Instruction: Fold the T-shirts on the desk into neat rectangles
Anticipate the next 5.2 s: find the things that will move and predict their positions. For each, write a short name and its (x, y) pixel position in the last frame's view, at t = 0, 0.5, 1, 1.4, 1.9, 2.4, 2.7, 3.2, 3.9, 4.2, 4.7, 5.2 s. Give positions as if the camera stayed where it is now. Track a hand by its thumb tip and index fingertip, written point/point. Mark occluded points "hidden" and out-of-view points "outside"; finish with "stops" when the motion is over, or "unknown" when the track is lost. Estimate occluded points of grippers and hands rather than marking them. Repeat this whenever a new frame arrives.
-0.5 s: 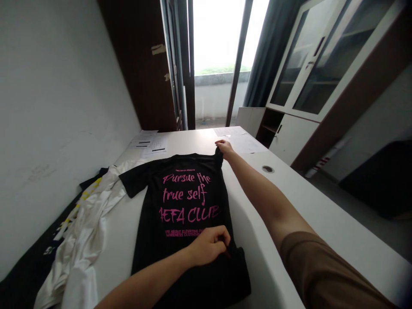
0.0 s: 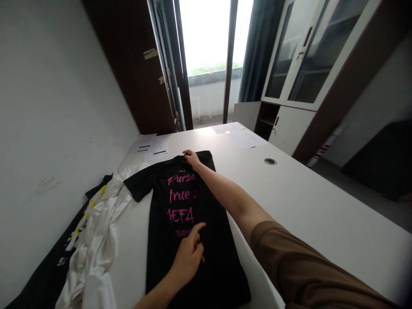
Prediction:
left hand: (203, 245)/(206, 227) (211, 277)/(211, 283) (232, 281)/(232, 260) (258, 304)/(252, 282) (250, 301)/(238, 280) (228, 271)/(226, 264) (229, 278)/(225, 269) (243, 306)/(242, 300) outside/(253, 290) (252, 299)/(248, 285) (234, 263)/(233, 260) (236, 296)/outside
right hand: (184, 157)/(182, 154) (191, 176)/(189, 174) (192, 178)/(189, 178) (192, 181)/(189, 179) stops

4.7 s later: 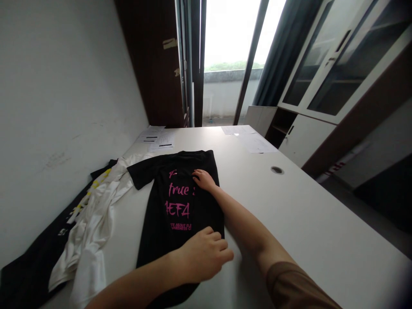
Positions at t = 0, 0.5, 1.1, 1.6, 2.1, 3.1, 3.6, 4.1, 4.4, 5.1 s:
left hand: (224, 264)/(224, 260) (222, 295)/outside (230, 272)/(234, 254) (225, 253)/(228, 231) (225, 252)/(229, 231) (222, 242)/(224, 219) (214, 225)/(215, 210) (213, 226)/(214, 209) unknown

